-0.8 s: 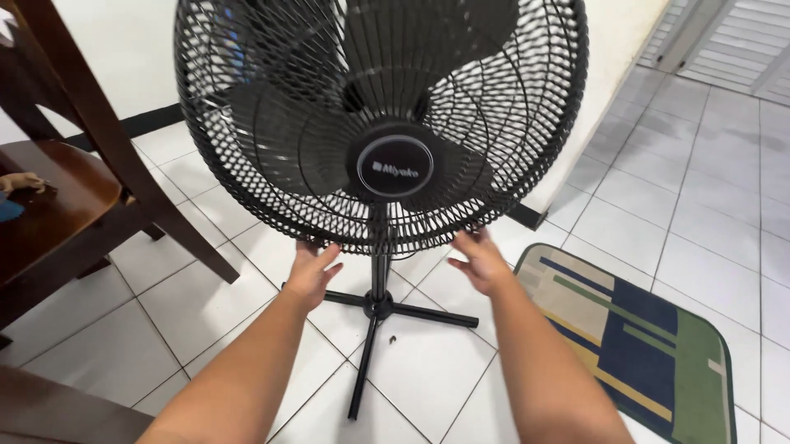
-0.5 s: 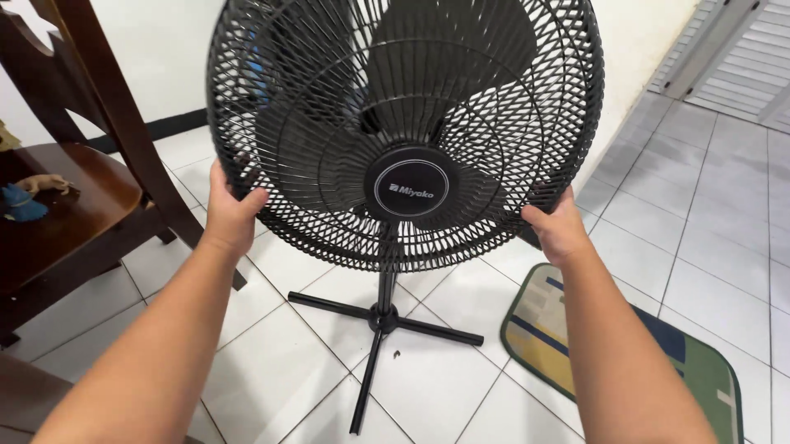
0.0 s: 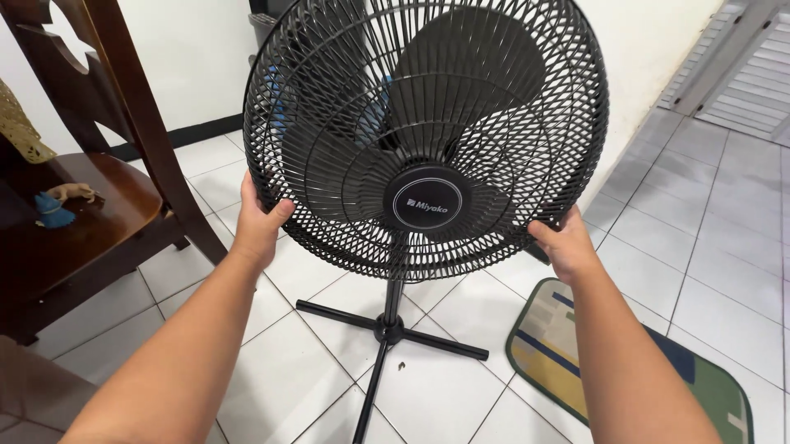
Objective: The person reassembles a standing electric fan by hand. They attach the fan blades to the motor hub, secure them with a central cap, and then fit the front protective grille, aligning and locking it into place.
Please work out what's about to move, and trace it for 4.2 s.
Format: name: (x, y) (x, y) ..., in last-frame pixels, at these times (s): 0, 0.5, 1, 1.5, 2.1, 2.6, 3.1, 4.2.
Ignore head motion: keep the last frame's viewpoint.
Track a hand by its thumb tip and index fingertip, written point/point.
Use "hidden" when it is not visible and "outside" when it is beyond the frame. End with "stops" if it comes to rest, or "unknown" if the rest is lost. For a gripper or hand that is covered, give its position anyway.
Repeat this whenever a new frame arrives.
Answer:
black standing electric fan: (423, 203) (423, 202) (422, 189) (422, 189) (422, 189) (425, 96) outside hidden
left hand: (290, 201)/(262, 160) (310, 214)/(259, 173) (367, 233)/(330, 184) (369, 201)/(324, 135) outside unknown
right hand: (527, 224)/(545, 193) (534, 208)/(579, 173) (486, 209)/(558, 167) (462, 197)/(543, 157) outside unknown

